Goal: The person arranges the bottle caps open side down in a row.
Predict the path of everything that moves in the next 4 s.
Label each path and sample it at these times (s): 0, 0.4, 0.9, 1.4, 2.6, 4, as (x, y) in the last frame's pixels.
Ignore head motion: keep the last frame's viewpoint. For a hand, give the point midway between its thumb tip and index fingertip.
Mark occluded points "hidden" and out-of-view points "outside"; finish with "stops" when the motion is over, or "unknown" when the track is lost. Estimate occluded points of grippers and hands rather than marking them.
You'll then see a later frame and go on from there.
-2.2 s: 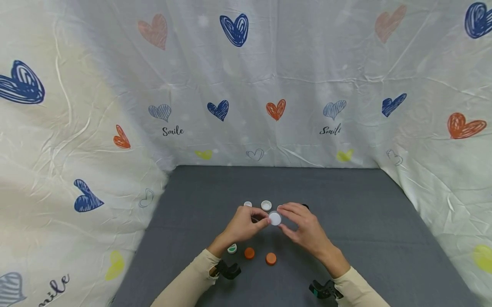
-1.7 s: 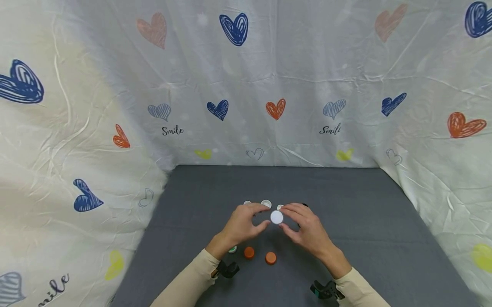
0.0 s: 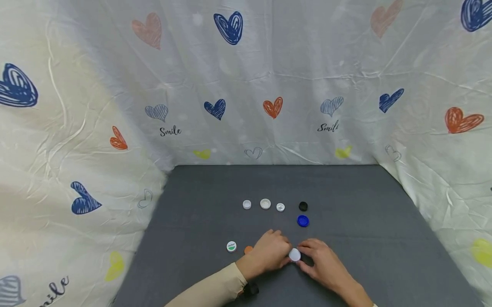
left hand: (288, 256) (288, 257) (289, 232) (296, 218) (296, 223) (294, 220)
right hand: (294, 258) (294, 257) (302, 239) (304, 223) (306, 221) (300, 218)

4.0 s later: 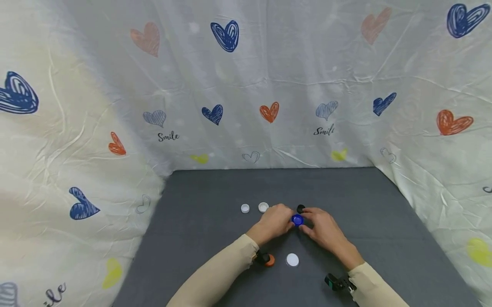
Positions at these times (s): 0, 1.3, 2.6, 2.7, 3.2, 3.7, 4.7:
blue bottle cap: (298, 220) (276, 210) (273, 216) (272, 217) (270, 215) (269, 217) (276, 218)
left hand: (292, 222) (272, 213) (265, 217) (266, 217) (265, 215) (264, 220) (272, 220)
right hand: (298, 221) (279, 213) (272, 218) (272, 218) (274, 217) (272, 220) (278, 221)

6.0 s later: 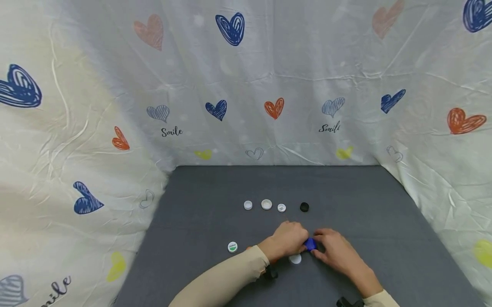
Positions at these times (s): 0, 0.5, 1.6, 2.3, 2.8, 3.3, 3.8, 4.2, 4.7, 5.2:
left hand: (303, 246) (301, 244) (254, 207) (239, 203) (241, 204) (241, 207) (242, 207) (243, 202) (244, 201) (243, 207)
right hand: (311, 245) (309, 244) (274, 211) (255, 204) (252, 206) (251, 209) (250, 208) (249, 203) (248, 201) (247, 206)

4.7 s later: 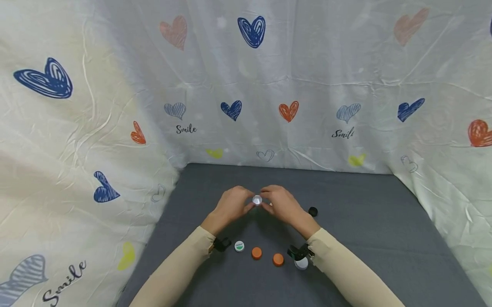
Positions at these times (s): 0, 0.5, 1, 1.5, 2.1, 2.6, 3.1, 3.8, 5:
small white bottle cap: (257, 200) (257, 205) (257, 211) (260, 208) (261, 207) (258, 208) (260, 210) (252, 209) (239, 224)
left hand: (254, 201) (254, 207) (254, 213) (254, 208) (256, 209) (255, 210) (255, 212) (249, 210) (233, 227)
right hand: (258, 202) (257, 206) (258, 213) (260, 210) (262, 208) (261, 208) (260, 211) (252, 210) (240, 227)

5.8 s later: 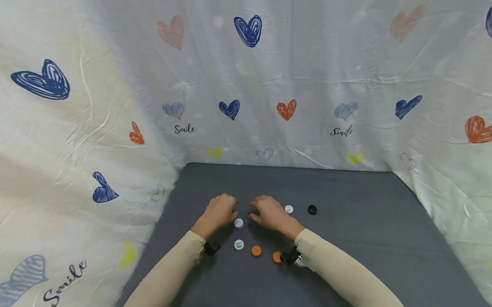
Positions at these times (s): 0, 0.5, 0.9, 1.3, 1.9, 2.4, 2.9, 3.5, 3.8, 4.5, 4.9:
white bottle cap: (273, 205) (273, 205) (273, 205) (273, 205) (274, 204) (274, 204) (274, 204) (272, 198) (272, 195) (271, 194) (270, 205)
left hand: (235, 210) (247, 199) (257, 196) (265, 200) (268, 205) (268, 207) (268, 207) (267, 200) (267, 196) (266, 196) (265, 206)
right hand: (248, 211) (263, 200) (273, 198) (278, 201) (278, 207) (276, 210) (277, 210) (273, 200) (273, 196) (272, 196) (270, 206)

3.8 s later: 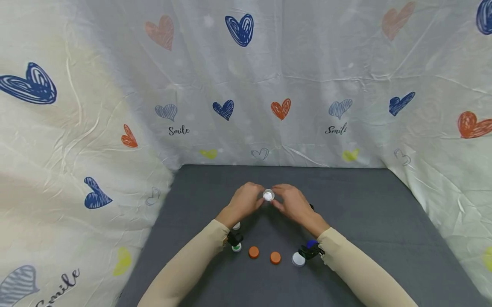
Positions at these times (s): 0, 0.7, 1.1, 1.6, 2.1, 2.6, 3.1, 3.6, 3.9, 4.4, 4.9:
white bottle cap: (268, 195) (267, 195) (266, 206) (267, 205) (265, 206) (263, 204) (266, 207) (260, 209) (257, 216) (253, 226) (253, 228)
left hand: (263, 196) (262, 197) (261, 206) (260, 206) (260, 207) (259, 206) (258, 207) (255, 212) (252, 218) (247, 228) (245, 230)
right hand: (269, 196) (268, 197) (267, 207) (268, 207) (268, 207) (268, 207) (267, 209) (261, 212) (256, 218) (255, 228) (254, 232)

